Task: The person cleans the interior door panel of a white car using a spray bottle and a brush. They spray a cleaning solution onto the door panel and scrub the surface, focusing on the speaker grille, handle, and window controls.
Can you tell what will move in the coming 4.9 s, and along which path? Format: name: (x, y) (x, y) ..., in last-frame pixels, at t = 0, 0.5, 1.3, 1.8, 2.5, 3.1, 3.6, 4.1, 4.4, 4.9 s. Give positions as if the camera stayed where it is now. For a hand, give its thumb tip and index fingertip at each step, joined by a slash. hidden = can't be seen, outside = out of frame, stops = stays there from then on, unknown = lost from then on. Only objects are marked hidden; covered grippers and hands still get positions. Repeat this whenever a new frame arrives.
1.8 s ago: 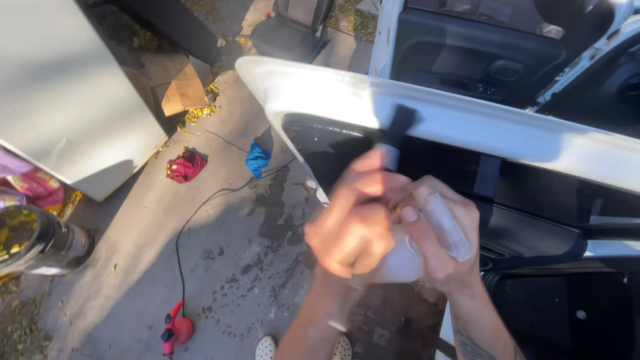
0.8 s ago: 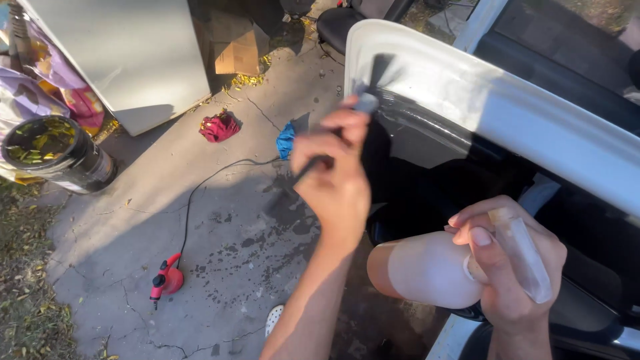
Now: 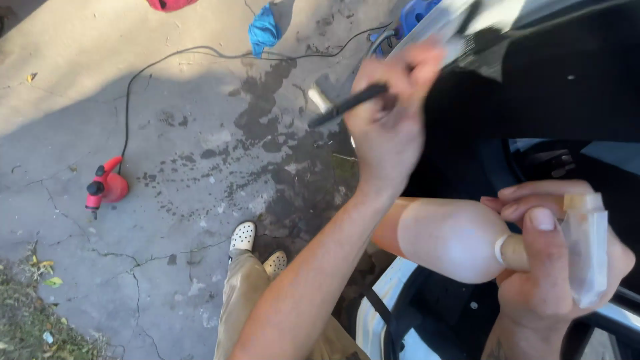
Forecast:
black detailing brush: (400, 80) (357, 111) (356, 132) (361, 146) (365, 68) (240, 175) (248, 194) (300, 221) (293, 234) (458, 141)
translucent spray bottle: (475, 243) (438, 215) (400, 195) (405, 202) (423, 207) (492, 223) (421, 204) (393, 195) (444, 197) (442, 262)
left hand: (416, 79)/(394, 95) (408, 83)/(388, 96) (381, 126)/(370, 137) (377, 143)/(367, 150) (393, 63)/(364, 78) (261, 163)/(244, 184) (258, 171)/(255, 204) (347, 186)/(323, 207) (343, 198)/(325, 218) (480, 112)/(462, 136)
right hand: (507, 220)/(487, 222) (462, 182)/(452, 187) (425, 181)/(416, 172) (431, 192)/(423, 181) (444, 188)/(439, 171) (592, 159)/(537, 173) (469, 143)/(454, 155) (421, 127)/(412, 159) (492, 116)/(471, 148) (464, 230)/(442, 208)

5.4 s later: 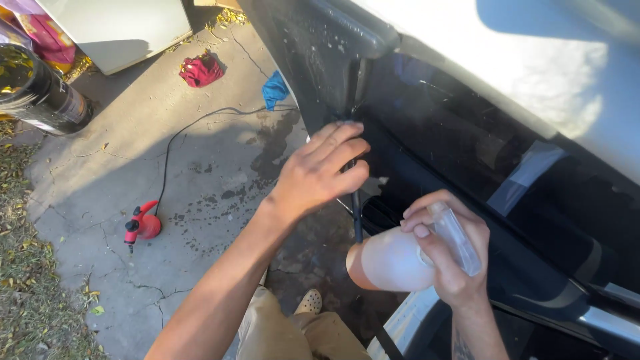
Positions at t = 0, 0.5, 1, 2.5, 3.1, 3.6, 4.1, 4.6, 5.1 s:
black detailing brush: (354, 165) (371, 186) (369, 185) (322, 145) (283, 160) (317, 157) (289, 175) (289, 165) (255, 196)
translucent spray bottle: (405, 259) (406, 265) (404, 275) (403, 272) (389, 268) (367, 248) (368, 262) (326, 255) (304, 238)
left hand: (363, 154)/(356, 158) (384, 153)/(372, 177) (403, 182)/(376, 201) (347, 140)/(332, 156) (298, 145)/(296, 159) (334, 154)/(329, 168) (303, 163)/(300, 176) (301, 152)/(300, 168) (267, 188)/(268, 183)
right hand: (420, 239)/(404, 233) (422, 244)/(406, 239) (420, 248)/(404, 240) (430, 259)/(411, 247) (420, 257)/(400, 238) (390, 233)/(378, 219) (388, 240)/(376, 227) (335, 219)/(334, 231) (317, 208)/(316, 225)

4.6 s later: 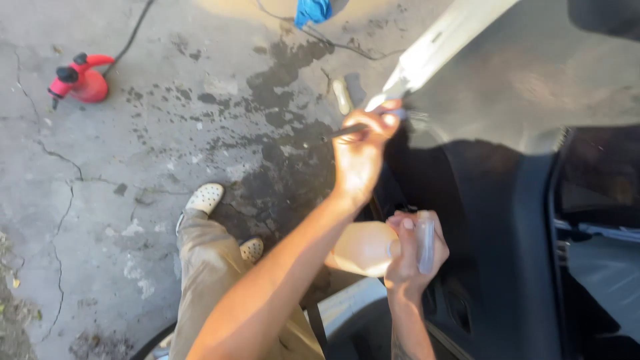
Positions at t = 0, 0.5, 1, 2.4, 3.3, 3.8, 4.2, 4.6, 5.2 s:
black detailing brush: (372, 122) (310, 137) (253, 198) (339, 152) (518, 98) (527, 226) (516, 206) (509, 203) (455, 110)
translucent spray bottle: (372, 248) (345, 212) (402, 176) (490, 253) (483, 277) (420, 296) (419, 291) (413, 288) (443, 298)
left hand: (397, 115)/(385, 134) (329, 134)/(333, 128) (255, 220)/(259, 212) (338, 144)/(346, 122) (505, 127)/(527, 90) (522, 212)/(536, 194) (503, 201)/(529, 178) (504, 197)/(517, 180) (457, 142)/(473, 114)
right hand: (404, 217)/(389, 224) (375, 186)/(361, 201) (435, 177)/(414, 183) (517, 254)/(505, 252) (501, 280)/(495, 275) (452, 309)/(439, 298) (441, 294)/(428, 287) (439, 298)/(428, 290) (460, 313)/(455, 310)

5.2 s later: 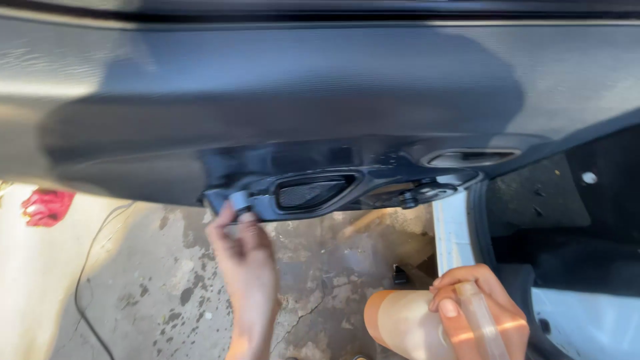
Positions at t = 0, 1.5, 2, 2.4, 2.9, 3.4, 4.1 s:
black detailing brush: (244, 222) (441, 186) (368, 188) (366, 210) (392, 201) (384, 195) (325, 213)
translucent spray bottle: (418, 323) (466, 326) (493, 331) (495, 343) (480, 351) (478, 343) outside
left hand: (276, 224)/(257, 198) (440, 187)/(430, 160) (404, 183)/(372, 150) (379, 189)/(370, 161) (393, 197)/(367, 166) (378, 191)/(371, 172) (334, 194)/(334, 178)
right hand: (442, 310)/(438, 312) (491, 306)/(475, 310) (529, 315)/(506, 324) (532, 321)/(511, 323) (515, 326)/(498, 333) (504, 326)/(491, 322) (563, 346)/(529, 336)

